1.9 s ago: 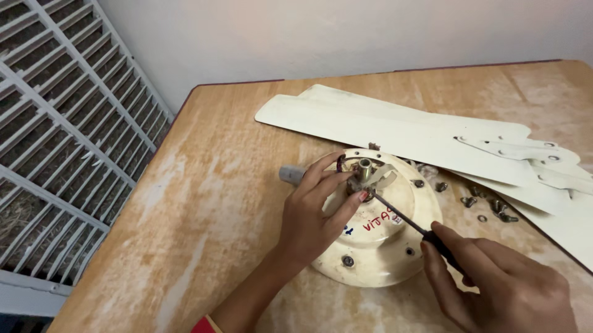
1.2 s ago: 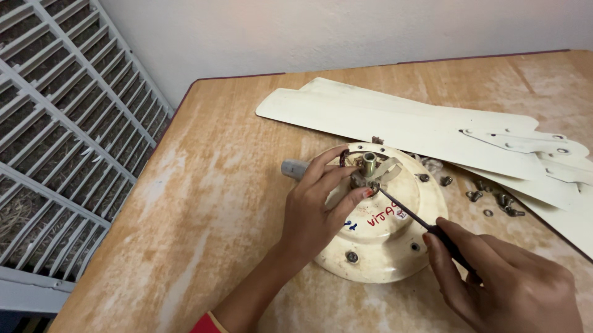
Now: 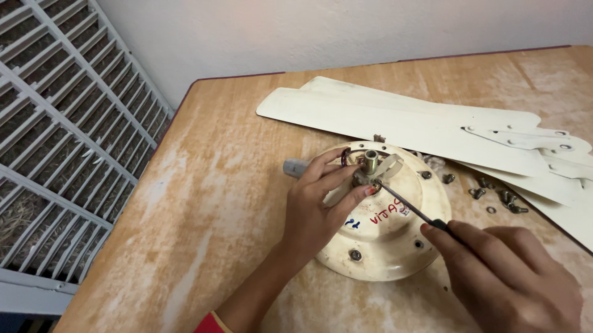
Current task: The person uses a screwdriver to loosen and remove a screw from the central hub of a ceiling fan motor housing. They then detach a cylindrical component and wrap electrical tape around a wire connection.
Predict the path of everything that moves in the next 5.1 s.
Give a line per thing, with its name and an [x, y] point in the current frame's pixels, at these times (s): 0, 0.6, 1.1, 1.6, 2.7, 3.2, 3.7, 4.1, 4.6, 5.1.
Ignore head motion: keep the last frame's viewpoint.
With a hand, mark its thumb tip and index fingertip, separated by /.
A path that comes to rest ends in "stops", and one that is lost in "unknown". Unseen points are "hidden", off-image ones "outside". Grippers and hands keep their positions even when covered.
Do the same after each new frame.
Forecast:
black-handled screwdriver: [431, 223] [427, 224] [423, 219] [431, 223] [452, 196] [447, 182] [475, 218] [458, 205] [474, 224] [474, 224]
right hand: [452, 263]/[433, 226] [439, 246]/[441, 222] [436, 244]/[435, 215] [458, 262]/[436, 229] [440, 210]/[459, 191] [456, 192]/[457, 190] [460, 223]/[476, 220] [462, 212]/[474, 208] [362, 239]/[420, 160] [371, 211]/[410, 141]

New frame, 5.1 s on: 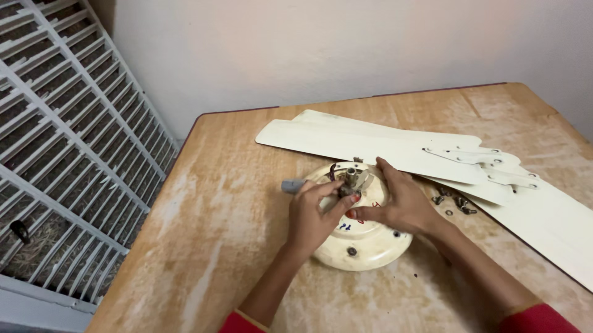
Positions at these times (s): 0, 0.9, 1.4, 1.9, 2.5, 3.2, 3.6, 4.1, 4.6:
grey cylindrical capacitor: [294, 187] [290, 199] [280, 202] hidden hidden hidden hidden hidden hidden
left hand: [355, 199]/[341, 181] [349, 215]/[343, 187] [343, 197]/[335, 171] [328, 189]/[323, 178] [334, 186]/[327, 174] [337, 195]/[327, 173] [335, 201]/[334, 192] [337, 193]/[334, 193] [346, 207]/[342, 198]
right hand: [353, 217]/[383, 160] [353, 199]/[361, 170] [361, 194]/[352, 180] [359, 193]/[353, 169] [363, 192]/[364, 162] [359, 199]/[359, 167] [357, 198]/[356, 174] [356, 197]/[354, 175] [358, 202]/[354, 179]

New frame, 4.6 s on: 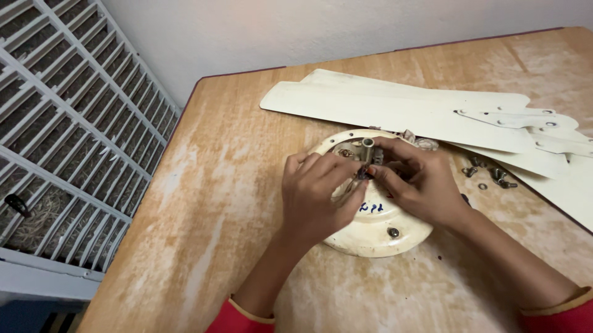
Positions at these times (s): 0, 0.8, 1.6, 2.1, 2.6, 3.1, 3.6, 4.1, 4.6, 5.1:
left hand: [362, 181]/[357, 171] [355, 171]/[348, 163] [360, 161]/[352, 150] [357, 161]/[348, 152] [357, 159]/[348, 155] [357, 169]/[351, 145] [358, 163]/[348, 142] [355, 163]/[349, 145] [358, 156]/[348, 139] [356, 152]/[352, 147]

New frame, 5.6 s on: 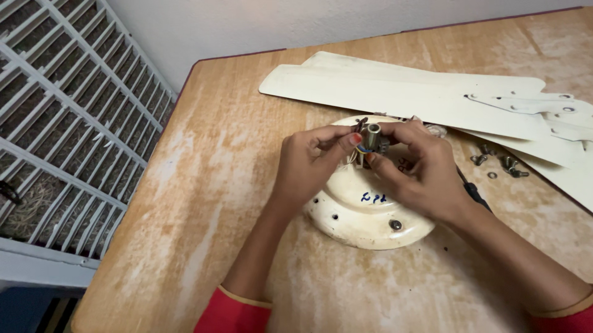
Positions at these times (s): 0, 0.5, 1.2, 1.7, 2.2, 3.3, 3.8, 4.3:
grey cylindrical capacitor: hidden [317, 160] [318, 170] [288, 166] [302, 149] [349, 116] stops
left hand: [356, 141]/[356, 136] [359, 163]/[348, 134] [362, 174]/[337, 163] [355, 155]/[350, 150] [380, 169]/[355, 142] [360, 164]/[358, 137] stops
right hand: [375, 160]/[369, 135] [369, 154]/[371, 136] [368, 154]/[369, 137] [398, 170]/[378, 131] [397, 158]/[386, 142] [375, 163]/[389, 156] [390, 174]/[376, 155] [419, 151]/[424, 133]

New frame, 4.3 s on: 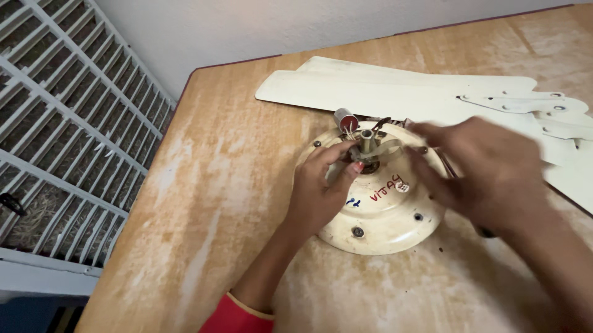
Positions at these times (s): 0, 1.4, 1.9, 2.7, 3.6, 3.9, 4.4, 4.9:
black-handled screwdriver: [454, 176] [522, 100] [457, 128] [445, 115] [425, 114] [428, 114] [442, 106] [443, 159]
right hand: [417, 154]/[421, 136] [534, 141]/[537, 121] [444, 140]/[418, 139] [417, 136]/[413, 136] [388, 138]/[395, 138] [389, 139]/[397, 138] [403, 129]/[402, 128] [448, 175]/[448, 143]

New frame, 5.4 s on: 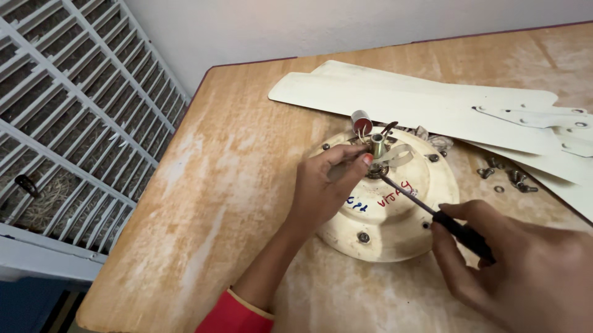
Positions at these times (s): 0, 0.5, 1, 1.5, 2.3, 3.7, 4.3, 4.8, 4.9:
right hand: [441, 228]/[450, 215] [435, 234]/[450, 221] [433, 230]/[450, 223] [436, 229]/[452, 220] [437, 233]/[443, 211] [437, 235]/[444, 215] [434, 236]/[439, 209] [425, 237]/[442, 209] [425, 234]/[443, 210]

